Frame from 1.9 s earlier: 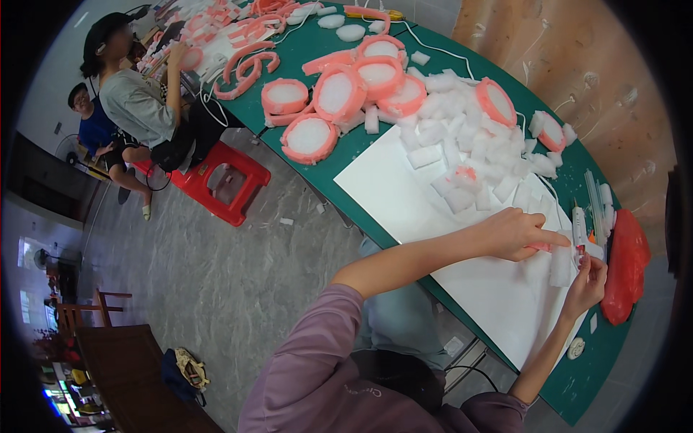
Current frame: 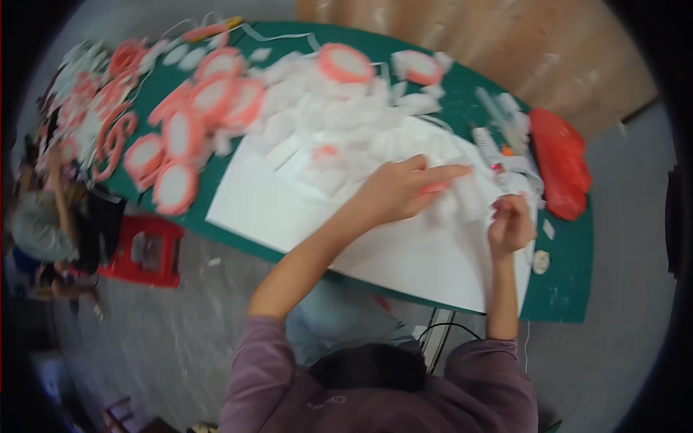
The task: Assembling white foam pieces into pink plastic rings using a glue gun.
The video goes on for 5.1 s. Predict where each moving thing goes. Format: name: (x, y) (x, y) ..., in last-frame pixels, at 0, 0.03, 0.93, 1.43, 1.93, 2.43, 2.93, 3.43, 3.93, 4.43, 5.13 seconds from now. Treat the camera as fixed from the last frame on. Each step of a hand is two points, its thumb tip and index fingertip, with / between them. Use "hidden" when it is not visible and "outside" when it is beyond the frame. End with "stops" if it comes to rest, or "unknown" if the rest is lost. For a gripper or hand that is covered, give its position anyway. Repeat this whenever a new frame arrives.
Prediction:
white foam block: (470, 196) (467, 196) (461, 195) (456, 188) (457, 189) (459, 186) stops
white hot glue gun: (493, 155) (493, 155) (493, 155) (493, 155) (493, 155) (490, 155) (501, 166) (501, 177) (504, 179) (510, 185) (522, 146)
left hand: (436, 193)/(462, 171) (434, 194)/(461, 172) (426, 195)/(453, 166) (422, 191)/(446, 162) (421, 191)/(446, 162) (425, 189)/(449, 161) stops
right hand: (497, 197)/(498, 200) (498, 201)/(498, 204) (492, 187)/(493, 188) (500, 186)/(498, 179) (525, 179)/(519, 154) (514, 172)/(507, 148) (521, 183)/(513, 161) (516, 191)/(514, 176) (520, 194)/(517, 181) (524, 200)/(522, 183) (530, 175)/(530, 172)

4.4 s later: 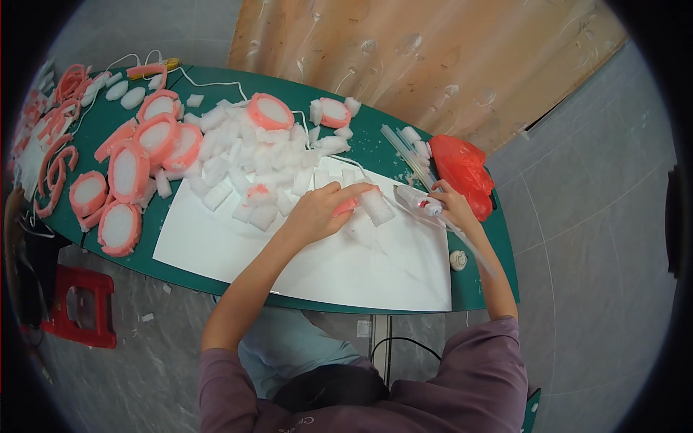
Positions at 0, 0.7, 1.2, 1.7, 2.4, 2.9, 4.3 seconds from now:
pink foam ring with white center: (350, 204) (349, 203) (349, 204) (349, 205) (350, 205) (350, 205) (351, 183)
white foam block: (377, 207) (376, 206) (376, 206) (377, 206) (375, 207) (377, 208) (322, 159)
white hot glue gun: (418, 201) (425, 168) (421, 167) (424, 170) (427, 179) (412, 174) (399, 165)
left hand: (349, 212)/(366, 187) (349, 212)/(365, 187) (350, 211)/(367, 186) (349, 214)/(365, 187) (351, 211)/(370, 188) (349, 215)/(365, 189) (333, 181)/(318, 140)
right hand: (433, 213)/(430, 199) (435, 190)/(435, 188) (436, 191)/(435, 191) (438, 196)/(438, 192) (437, 208)/(436, 202) (432, 181)/(423, 166) (400, 186)/(395, 178)

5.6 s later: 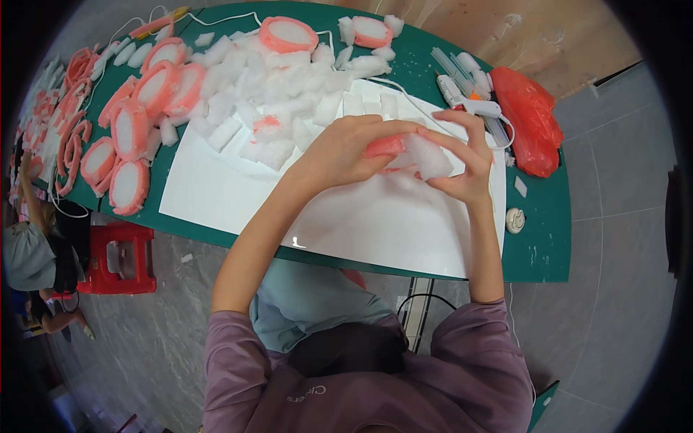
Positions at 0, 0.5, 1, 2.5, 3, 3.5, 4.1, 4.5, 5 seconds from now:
pink foam ring with white center: (392, 149) (389, 146) (383, 145) (408, 141) (394, 141) (379, 145) (388, 144) (393, 147) (387, 117)
white foam block: (430, 156) (423, 141) (412, 140) (438, 133) (444, 143) (438, 145) (425, 157) stops
left hand: (387, 155)/(411, 128) (378, 160)/(381, 119) (368, 161)/(355, 149) (375, 143)/(372, 107) (369, 120)/(371, 97) (361, 108)/(360, 107) (363, 113)/(371, 81) (373, 181)/(377, 83) (367, 127)/(352, 93)
right hand: (419, 176)/(423, 134) (419, 165)/(426, 125) (408, 160)/(416, 123) (447, 140)/(456, 119) (449, 137)/(455, 112) (427, 135)/(441, 109) (432, 131)/(428, 121) (428, 135)/(421, 127) (422, 136)/(419, 128)

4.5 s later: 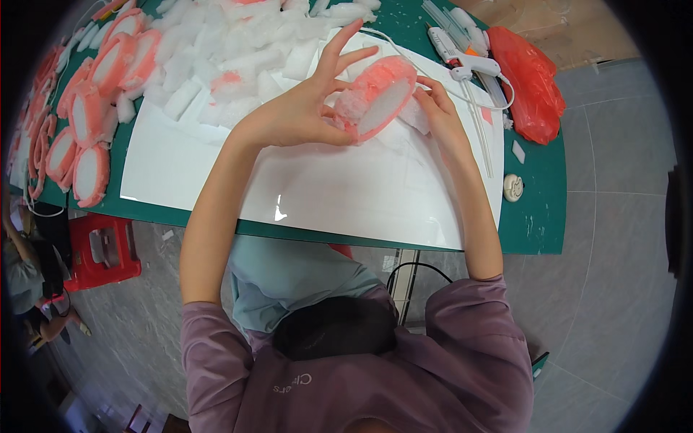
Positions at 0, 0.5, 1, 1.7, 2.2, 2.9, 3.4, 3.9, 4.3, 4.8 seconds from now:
pink foam ring with white center: (378, 100) (371, 66) (375, 62) (381, 65) (380, 66) (383, 65) stops
white foam block: (416, 114) (411, 110) (377, 118) stops
white hot glue gun: (447, 50) (447, 50) (447, 50) (447, 50) (447, 50) (447, 50) (447, 50) (447, 52) (462, 50) (506, 76)
left hand: (355, 140)/(358, 26) (347, 77)/(329, 41) (359, 85)/(352, 36) (360, 84)/(349, 33) (356, 79)/(348, 47) (361, 82)/(358, 53) (361, 82)/(353, 56) (360, 85)/(355, 59) (365, 88)/(360, 63) (363, 86)/(363, 60)
right hand: (418, 89)/(411, 80) (412, 89)/(408, 81) (392, 112)/(397, 86) (414, 95)/(427, 54) (418, 95)/(425, 57) (417, 94)/(425, 54) (438, 84)/(445, 50) (483, 76)/(473, 50) (486, 67)/(489, 49) (493, 110)/(498, 90)

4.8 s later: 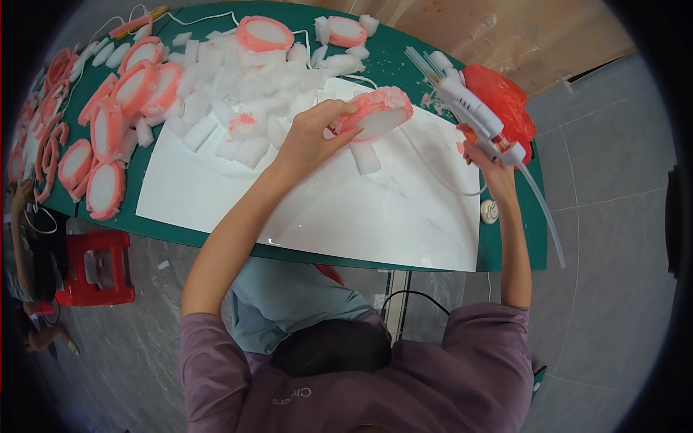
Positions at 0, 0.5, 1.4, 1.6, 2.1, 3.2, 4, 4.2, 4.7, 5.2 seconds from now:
white hot glue gun: (474, 114) (455, 129) (455, 141) (456, 144) (432, 115) (417, 95) stops
white foam block: hidden hidden hidden hidden hidden hidden hidden (199, 87) (420, 76) (403, 96)
right hand: (465, 144)/(469, 126) (450, 160)/(462, 135) (457, 164)/(465, 148) (459, 167)/(462, 148) (461, 133)/(450, 107) (190, 248)/(171, 234) (221, 108)/(225, 97) (207, 104)/(217, 83) (419, 97)/(425, 59) (405, 120)/(402, 85)

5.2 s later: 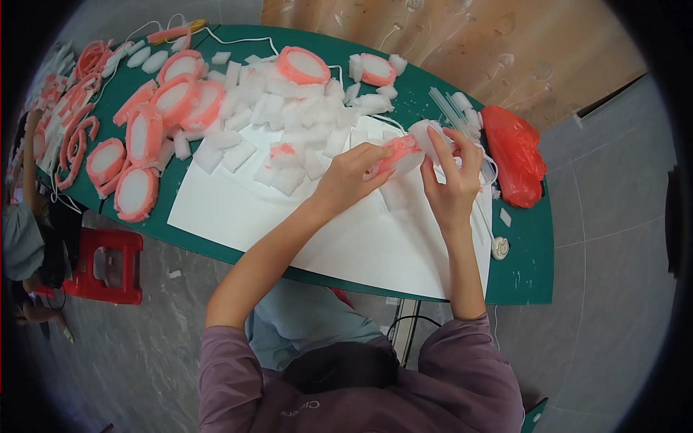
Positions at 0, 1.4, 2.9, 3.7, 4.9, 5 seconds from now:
white foam block: (430, 141) (421, 153) (417, 161) (436, 160) (428, 147) (428, 147)
left hand: (389, 174)/(389, 153) (390, 177)/(386, 146) (393, 173)/(413, 137) (401, 176)/(423, 147) (401, 173)/(417, 142) (402, 174)/(418, 144)
right hand: (430, 163)/(430, 131) (417, 171)/(422, 144) (414, 174)/(420, 147) (455, 189)/(468, 170) (457, 190)/(458, 188) (462, 188)/(468, 180)

